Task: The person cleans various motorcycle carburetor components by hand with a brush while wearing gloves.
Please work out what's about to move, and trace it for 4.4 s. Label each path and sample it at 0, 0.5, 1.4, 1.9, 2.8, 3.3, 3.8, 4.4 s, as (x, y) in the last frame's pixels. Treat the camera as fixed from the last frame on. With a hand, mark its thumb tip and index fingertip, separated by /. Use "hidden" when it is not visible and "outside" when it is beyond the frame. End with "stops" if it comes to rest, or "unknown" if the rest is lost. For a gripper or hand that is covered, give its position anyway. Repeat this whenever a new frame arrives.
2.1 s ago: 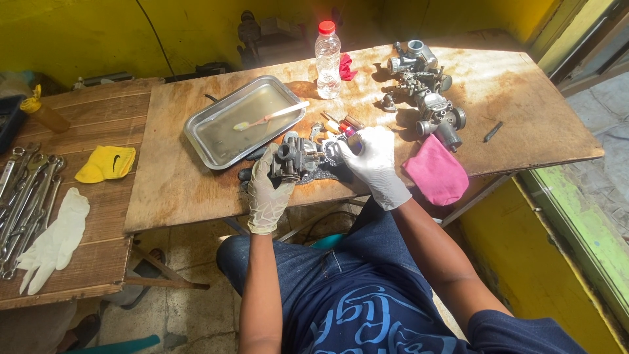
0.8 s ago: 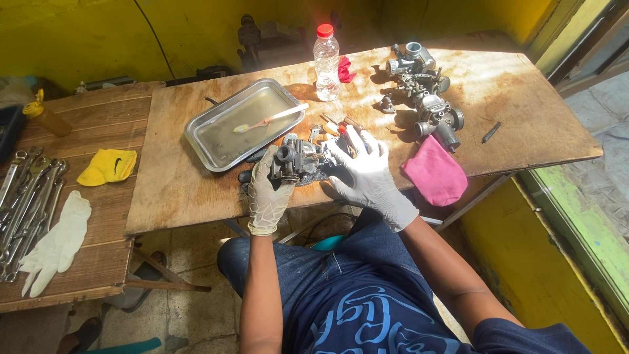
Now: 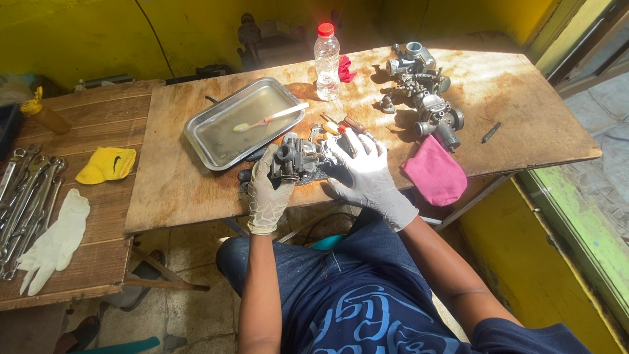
grey metal carburetor body: (296, 158) (299, 161) (277, 168) (269, 155) (273, 161) (289, 164) stops
left hand: (292, 178)/(274, 145) (293, 178)/(253, 142) (238, 151)/(254, 153) (239, 167)/(226, 150) (252, 177)/(221, 165) (240, 170)/(241, 155) (279, 128)/(267, 118) (282, 131)/(269, 113)
right hand: (329, 179)/(327, 142) (329, 177)/(332, 141) (296, 184)/(279, 150) (290, 177)/(275, 125) (286, 182)/(260, 156) (282, 167)/(260, 135) (282, 149)/(260, 114) (281, 158)/(263, 122)

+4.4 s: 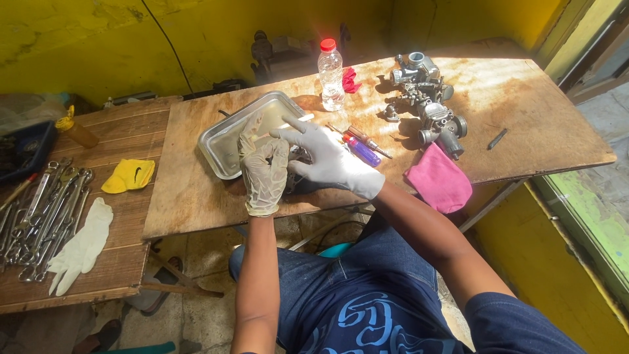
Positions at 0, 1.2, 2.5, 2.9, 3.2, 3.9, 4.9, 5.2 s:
left hand: (287, 141)/(275, 124) (284, 133)/(252, 104) (346, 156)/(344, 150) (357, 179)/(353, 176) (373, 193)/(366, 182) (372, 206)/(364, 181) (325, 193)/(322, 178) (324, 183)/(312, 165)
right hand: (289, 166)/(272, 133) (340, 113)/(295, 94) (331, 63)/(298, 45) (297, 83)/(306, 37) (300, 76)/(288, 42) (300, 84)/(298, 37) (357, 152)/(350, 144) (348, 155)/(347, 148)

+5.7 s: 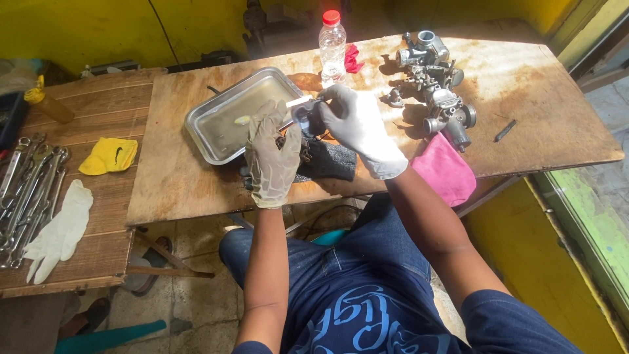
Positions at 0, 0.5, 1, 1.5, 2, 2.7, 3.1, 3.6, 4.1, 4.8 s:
metal carburetor float bowl: (309, 118) (280, 141) (288, 141) (280, 152) (281, 152) (277, 160) (280, 157) (279, 160) stops
left hand: (298, 124)/(288, 113) (310, 140)/(298, 122) (297, 127)/(299, 117) (287, 140)/(288, 125) (296, 142)/(288, 126) (280, 142)/(280, 130) (272, 141)/(285, 138) (282, 150)/(281, 143) (282, 151)/(282, 143) (280, 149)/(276, 144)
right hand: (322, 104)/(319, 102) (319, 130)/(312, 124) (314, 127)/(312, 120) (302, 139)/(308, 125) (302, 142)/(304, 125) (297, 144)/(304, 135) (297, 147)/(301, 147) (296, 144)/(299, 149) stops

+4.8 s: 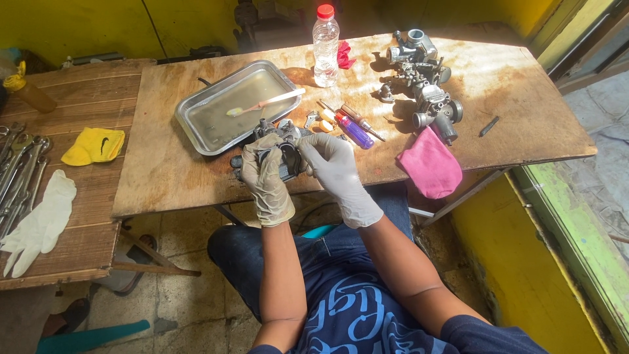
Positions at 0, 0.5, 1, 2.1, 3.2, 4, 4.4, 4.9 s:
metal carburetor float bowl: (285, 161) (285, 161) (286, 161) (288, 160) (291, 160) (297, 162) (301, 158) (303, 156)
left hand: (280, 148)/(276, 142) (280, 149)/(277, 143) (281, 149)/(277, 145) (282, 146)/(278, 138) (280, 149)/(286, 140) (282, 156)/(290, 139) (289, 165)/(281, 126) (305, 160)/(298, 129)
right hand: (298, 146)/(297, 151) (296, 153)/(298, 153) (296, 165)/(298, 153) (290, 175)/(299, 149) (283, 178)/(296, 147) (288, 177)/(296, 140) (289, 167)/(302, 134) (295, 166)/(305, 133)

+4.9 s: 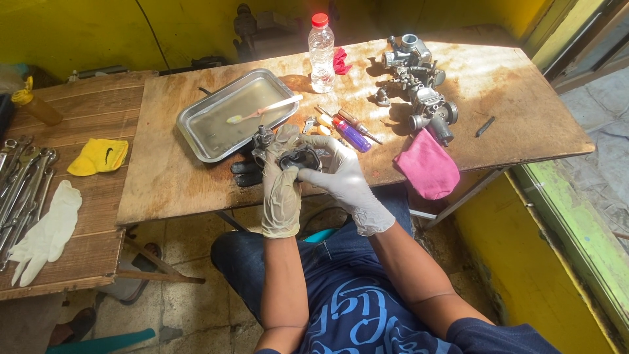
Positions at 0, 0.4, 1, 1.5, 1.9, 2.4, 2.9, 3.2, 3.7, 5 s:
left hand: (302, 165)/(294, 135) (313, 162)/(303, 138) (307, 152)/(305, 135) (308, 144)/(299, 136) (304, 144)/(296, 139) (302, 143)/(294, 138) (303, 151)/(302, 145) (306, 153)/(305, 147) (299, 150)/(294, 144) (298, 142)/(291, 142)
right hand: (293, 172)/(302, 139) (294, 153)/(302, 136) (293, 152)/(302, 139) (305, 150)/(306, 141) (307, 159)/(299, 140) (309, 153)/(305, 139) (312, 154)/(307, 146) (309, 154)/(307, 147) (315, 160)/(305, 141) (305, 168)/(302, 140)

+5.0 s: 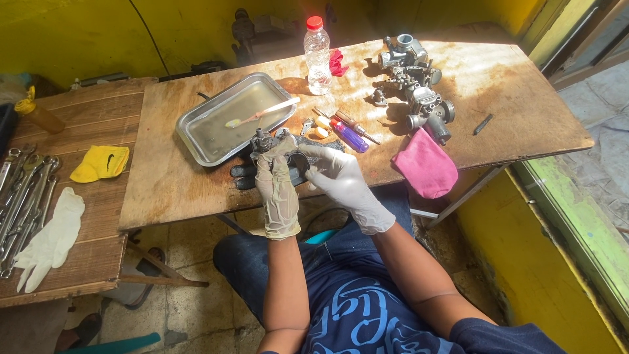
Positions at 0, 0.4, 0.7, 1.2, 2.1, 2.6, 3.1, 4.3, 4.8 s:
metal carburetor float bowl: (298, 165) (307, 169) (309, 169) (307, 170) (306, 172) (318, 152) stops
left hand: (296, 145)/(290, 145) (307, 151)/(299, 146) (313, 148)/(305, 142) (305, 153)/(295, 137) (264, 158)/(284, 135) (213, 174)/(233, 141) (217, 171)/(228, 145) stops
right hand: (304, 171)/(300, 143) (309, 155)/(311, 146) (307, 156)/(311, 147) (308, 148)/(309, 149) (318, 158)/(306, 152) (338, 150)/(330, 139) (330, 150)/(328, 139) (312, 170)/(316, 139) (314, 170)/(321, 137)

